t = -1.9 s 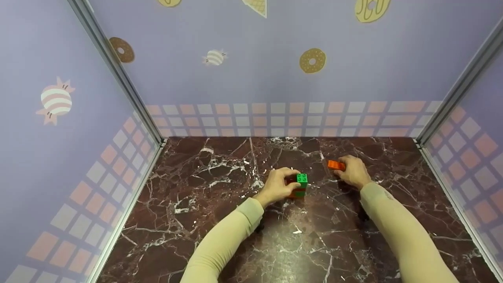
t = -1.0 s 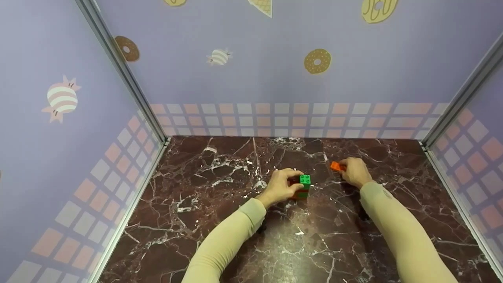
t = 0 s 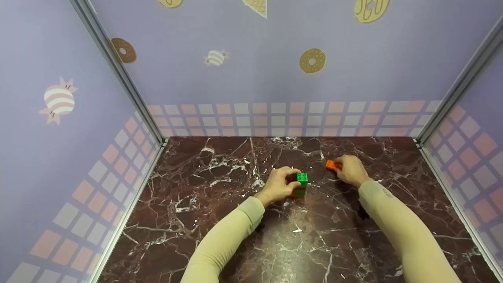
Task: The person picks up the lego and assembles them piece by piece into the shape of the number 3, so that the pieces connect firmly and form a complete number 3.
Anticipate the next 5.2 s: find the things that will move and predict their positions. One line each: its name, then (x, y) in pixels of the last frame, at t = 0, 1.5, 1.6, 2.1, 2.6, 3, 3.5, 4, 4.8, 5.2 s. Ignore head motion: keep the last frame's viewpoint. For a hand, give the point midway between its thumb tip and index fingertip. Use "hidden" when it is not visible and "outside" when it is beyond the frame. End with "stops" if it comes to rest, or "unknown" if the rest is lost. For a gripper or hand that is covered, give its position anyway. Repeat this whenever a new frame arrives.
flat orange lego brick: (333, 165) (319, 160) (317, 160) (309, 161) (302, 167) (298, 168) (297, 170) (297, 172) stops
left hand: (298, 176) (295, 169) (295, 168) (294, 163) (294, 162) (293, 164) (291, 166) (293, 169) stops
right hand: (333, 162) (317, 157) (316, 157) (307, 159) (299, 164) (296, 166) (298, 167) (300, 170) stops

